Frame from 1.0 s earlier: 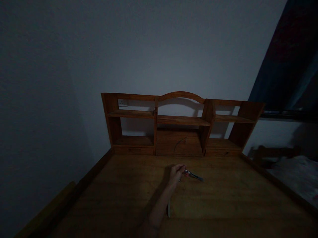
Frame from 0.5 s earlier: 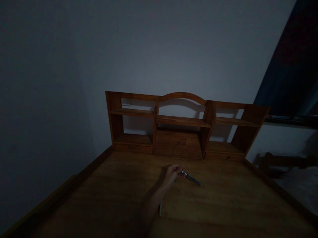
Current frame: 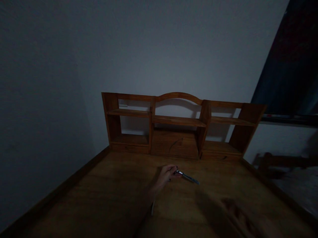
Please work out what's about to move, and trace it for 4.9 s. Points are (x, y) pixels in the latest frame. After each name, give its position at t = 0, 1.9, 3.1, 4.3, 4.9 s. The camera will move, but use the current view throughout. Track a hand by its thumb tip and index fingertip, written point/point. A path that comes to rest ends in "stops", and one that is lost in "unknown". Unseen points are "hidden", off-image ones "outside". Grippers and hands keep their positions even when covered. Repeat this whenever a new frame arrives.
metal razor handle: (189, 178) (188, 174) (189, 173) (191, 171) (196, 165)
square razor blade cartridge: (177, 172) (179, 169) (180, 168) (181, 168) (169, 174)
left hand: (176, 167)/(178, 168) (176, 165)/(179, 166) (179, 170)/(183, 167) (172, 162)/(181, 166) (173, 194)/(172, 189)
right hand: (224, 204)/(220, 193) (185, 174)/(183, 173) (187, 170)/(191, 180) (187, 169)/(191, 178) (195, 163)/(195, 172)

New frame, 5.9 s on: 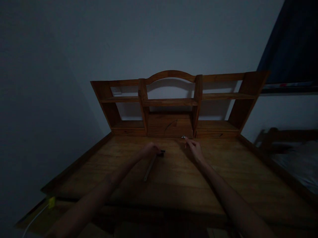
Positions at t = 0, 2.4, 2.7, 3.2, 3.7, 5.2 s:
square razor blade cartridge: (161, 153) (167, 155) stops
pale toothbrush: (150, 167) hidden (153, 148) (164, 134) (164, 138) (164, 139)
right hand: (187, 139)/(186, 147) (186, 142)/(185, 145) (185, 143)/(184, 142) (182, 143)/(180, 145) stops

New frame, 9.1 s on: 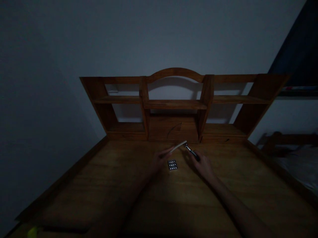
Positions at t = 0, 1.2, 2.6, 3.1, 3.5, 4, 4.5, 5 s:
right hand: (190, 154)/(190, 154) (190, 154)/(190, 154) (192, 151)/(194, 159) (193, 150)/(195, 158) (191, 151)/(192, 159) (191, 151)/(192, 159) unknown

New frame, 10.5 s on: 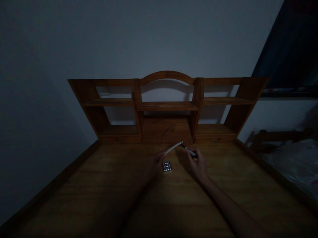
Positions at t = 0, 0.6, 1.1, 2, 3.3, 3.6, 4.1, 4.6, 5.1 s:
pale toothbrush: (169, 150) (166, 146) (168, 148) (169, 150) (170, 149) (166, 145) stops

